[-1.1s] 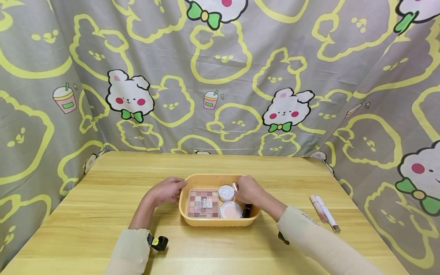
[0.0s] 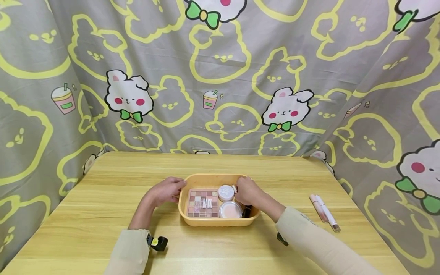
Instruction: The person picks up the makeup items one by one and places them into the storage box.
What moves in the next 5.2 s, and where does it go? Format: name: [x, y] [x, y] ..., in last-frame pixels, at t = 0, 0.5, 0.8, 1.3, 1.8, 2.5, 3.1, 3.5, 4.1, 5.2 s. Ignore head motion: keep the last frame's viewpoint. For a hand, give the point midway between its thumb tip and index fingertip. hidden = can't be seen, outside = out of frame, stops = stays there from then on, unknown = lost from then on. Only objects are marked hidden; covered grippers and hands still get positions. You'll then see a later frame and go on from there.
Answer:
right hand: [240, 194] [240, 195] [240, 195] [241, 195] [240, 188] [247, 179] [260, 177] [272, 180] [288, 183] [317, 197]

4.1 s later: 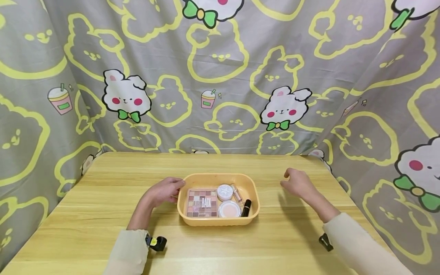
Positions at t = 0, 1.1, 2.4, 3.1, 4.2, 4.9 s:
right hand: [286, 181] [315, 195] [319, 205] [315, 205] stops

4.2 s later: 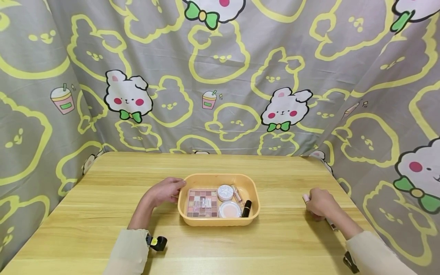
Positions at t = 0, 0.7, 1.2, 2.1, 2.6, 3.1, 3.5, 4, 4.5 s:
pink lip gloss tube: [310, 204] [309, 204] [303, 196] [285, 186] [275, 182] [266, 178] [257, 175] [244, 180] [233, 188]
right hand: [313, 207] [312, 207] [304, 199] [285, 188] [276, 184] [267, 180] [257, 178] [243, 182] [233, 192]

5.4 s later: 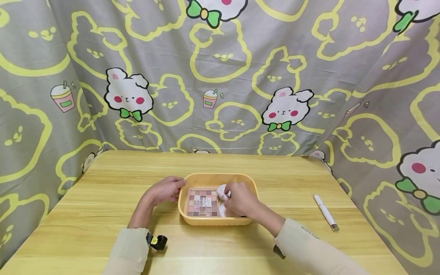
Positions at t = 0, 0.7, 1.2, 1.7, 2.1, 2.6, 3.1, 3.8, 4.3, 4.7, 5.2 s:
right hand: [225, 201] [220, 202] [217, 201] [220, 201] [219, 200] [220, 200] [221, 198] [226, 192] [234, 188] [243, 185] [254, 183]

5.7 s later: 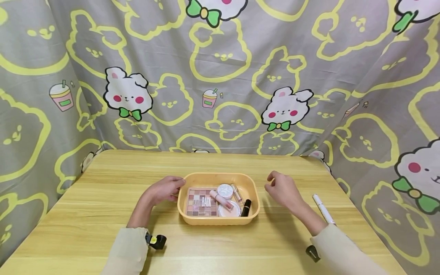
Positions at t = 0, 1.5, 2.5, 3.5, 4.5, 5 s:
right hand: [269, 185] [302, 186] [322, 199] [326, 208] stops

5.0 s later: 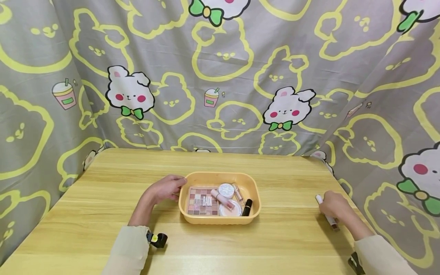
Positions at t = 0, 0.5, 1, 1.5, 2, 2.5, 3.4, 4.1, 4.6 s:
white makeup pen with brown end: [327, 212] [327, 212] [324, 210] [320, 206] [315, 201] [309, 195] [296, 188] [281, 183] [267, 180]
right hand: [329, 208] [329, 209] [327, 209] [323, 205] [319, 203] [310, 192] [295, 185] [279, 180] [266, 176]

